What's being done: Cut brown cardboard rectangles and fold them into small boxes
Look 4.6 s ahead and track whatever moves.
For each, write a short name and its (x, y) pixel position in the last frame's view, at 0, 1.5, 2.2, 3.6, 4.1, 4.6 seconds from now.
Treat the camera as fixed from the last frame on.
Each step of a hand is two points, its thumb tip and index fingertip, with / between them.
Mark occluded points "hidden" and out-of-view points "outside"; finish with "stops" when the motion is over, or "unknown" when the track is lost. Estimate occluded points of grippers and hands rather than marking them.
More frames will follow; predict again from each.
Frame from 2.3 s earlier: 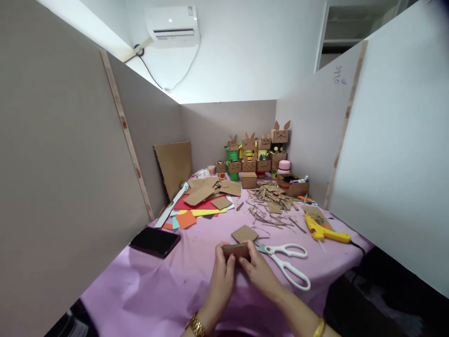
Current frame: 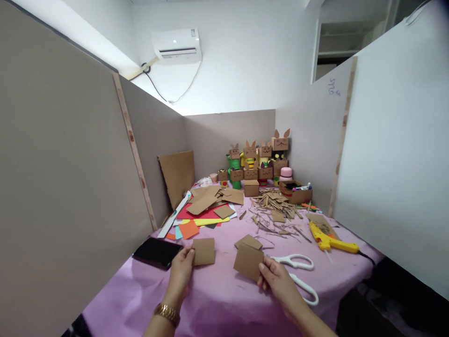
brown cardboard rectangle: (248, 262) (262, 273) (259, 282) (247, 266) (244, 264) (244, 261)
brown cardboard rectangle: (248, 243) (245, 262) (244, 261) (246, 262) (243, 259) (243, 255)
left hand: (196, 244)/(198, 243) (242, 268)/(241, 262) (240, 266)/(240, 254) (241, 275)/(241, 263) (240, 266)/(237, 255) (241, 262)/(240, 256)
right hand: (257, 262)/(255, 269) (275, 280)/(266, 270) (278, 293)/(270, 275) (256, 279)/(256, 252) (255, 250)/(247, 255) (253, 277)/(253, 250)

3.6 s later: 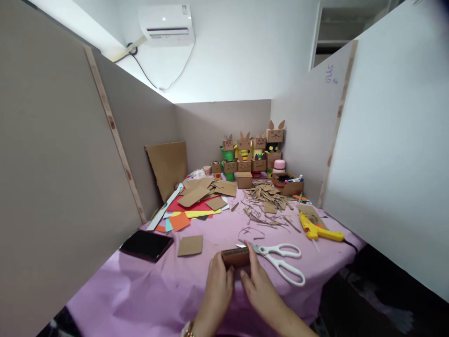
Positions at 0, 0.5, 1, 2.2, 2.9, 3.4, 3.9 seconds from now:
brown cardboard rectangle: (236, 258) (233, 257) (233, 253) (234, 258) (232, 250) (237, 251) (241, 253)
brown cardboard rectangle: (235, 254) (233, 251) (232, 247) (234, 253) (233, 247) (238, 247) (243, 248)
left hand: (230, 267)/(230, 255) (229, 258)/(226, 248) (230, 254)/(229, 249) (228, 260)/(228, 249) (226, 254)/(233, 254) (228, 255)/(235, 252) (231, 254)/(238, 249)
right hand: (244, 271)/(246, 244) (244, 243)/(236, 247) (242, 268)/(243, 242) (249, 269)/(246, 242) (240, 255)/(233, 255) (251, 262)/(244, 254) (251, 256)/(247, 244)

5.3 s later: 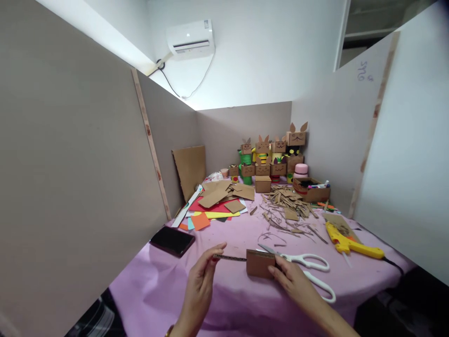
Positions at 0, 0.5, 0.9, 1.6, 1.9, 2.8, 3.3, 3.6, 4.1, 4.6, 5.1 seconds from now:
brown cardboard rectangle: (231, 257) (239, 263) (245, 270) (256, 269) (259, 267) (259, 263) (256, 261) (256, 258) (254, 258) (258, 260) (258, 257)
brown cardboard rectangle: (260, 265) (261, 266) (261, 264) (261, 256) (260, 254) (259, 258) (256, 256) (255, 253) (254, 253) (258, 254) (258, 252)
brown cardboard rectangle: (261, 258) (262, 258) (262, 258) (261, 252) (261, 251) (259, 254) (256, 252) (255, 250) (254, 249) (258, 250) (258, 248)
left hand: (214, 258)/(222, 252) (231, 270)/(236, 265) (240, 280)/(249, 275) (245, 270)/(247, 267) (246, 267)/(249, 266) (252, 273)/(253, 254) (253, 269)/(253, 257) (252, 268)/(253, 258) (254, 265)/(249, 250) (258, 258)/(252, 248) (259, 260)/(252, 250)
right hand: (269, 266)/(267, 272) (270, 266)/(265, 268) (269, 266)/(267, 271) (270, 266)/(264, 267) (271, 266)/(264, 266) (265, 284)/(271, 251) (266, 279)/(265, 252) (268, 246)/(261, 242) (266, 249)/(258, 245) (279, 248)/(261, 245) (264, 273)/(261, 245)

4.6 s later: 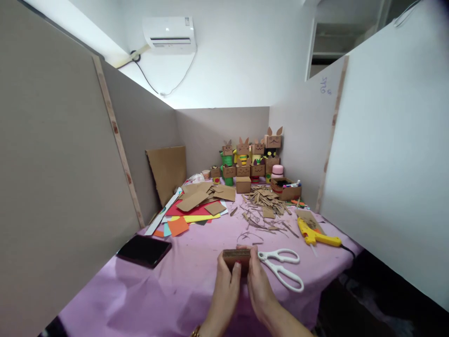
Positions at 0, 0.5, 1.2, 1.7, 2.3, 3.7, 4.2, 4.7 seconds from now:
left hand: (236, 260)/(231, 251) (237, 262)/(231, 253) (237, 268)/(235, 256) (242, 272)/(221, 251) (239, 265)/(228, 248) stops
right hand: (255, 248)/(240, 247) (242, 275)/(240, 247) (246, 266)/(240, 259) (243, 264)/(240, 263) (244, 262)/(240, 262) (238, 261)/(237, 260) (239, 259)/(236, 259) (239, 259)/(236, 255)

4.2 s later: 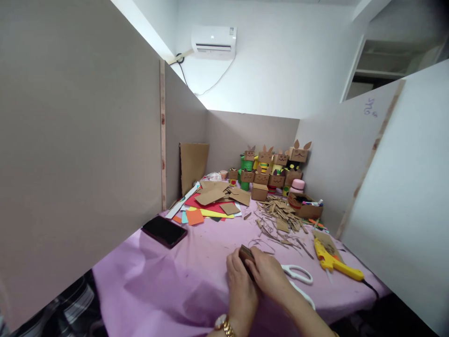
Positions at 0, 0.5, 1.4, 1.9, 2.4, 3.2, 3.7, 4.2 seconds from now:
brown cardboard rectangle: (246, 256) (246, 258) (247, 256) (247, 258) (249, 265) (251, 265) (248, 263) (247, 262)
brown cardboard rectangle: (247, 254) (247, 254) (248, 252) (248, 255) (251, 262) (253, 262) (249, 260) (249, 258)
brown cardboard rectangle: (248, 252) (249, 252) (249, 251) (249, 253) (252, 259) (254, 259) (250, 256) (250, 255)
left hand: (245, 265)/(241, 249) (248, 266)/(243, 249) (249, 266)/(242, 247) (251, 267)/(246, 248) (257, 274)/(246, 248) (257, 274)/(243, 246) (257, 267)/(250, 256) (257, 266)/(250, 255)
right hand: (250, 260)/(247, 259) (251, 260)/(247, 255) (251, 258)/(247, 246) (252, 261)/(247, 252) (251, 253)/(247, 248) (254, 250)/(253, 268) (249, 258)/(248, 260) (249, 258)/(249, 261)

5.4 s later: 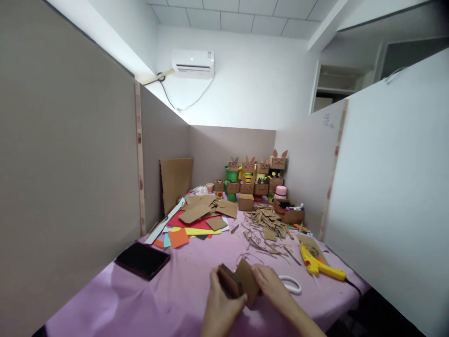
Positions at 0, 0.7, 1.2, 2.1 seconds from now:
brown cardboard rectangle: (228, 282) (199, 272) stops
brown cardboard rectangle: (231, 279) (198, 274) stops
brown cardboard rectangle: (247, 282) (256, 294) (264, 328) (242, 314)
left hand: (239, 289)/(224, 267) (250, 295)/(252, 283) (272, 320)/(275, 310) (241, 305)/(234, 292)
right hand: (250, 264)/(253, 282) (273, 278)/(260, 282) (283, 311)/outside (282, 294)/(275, 282)

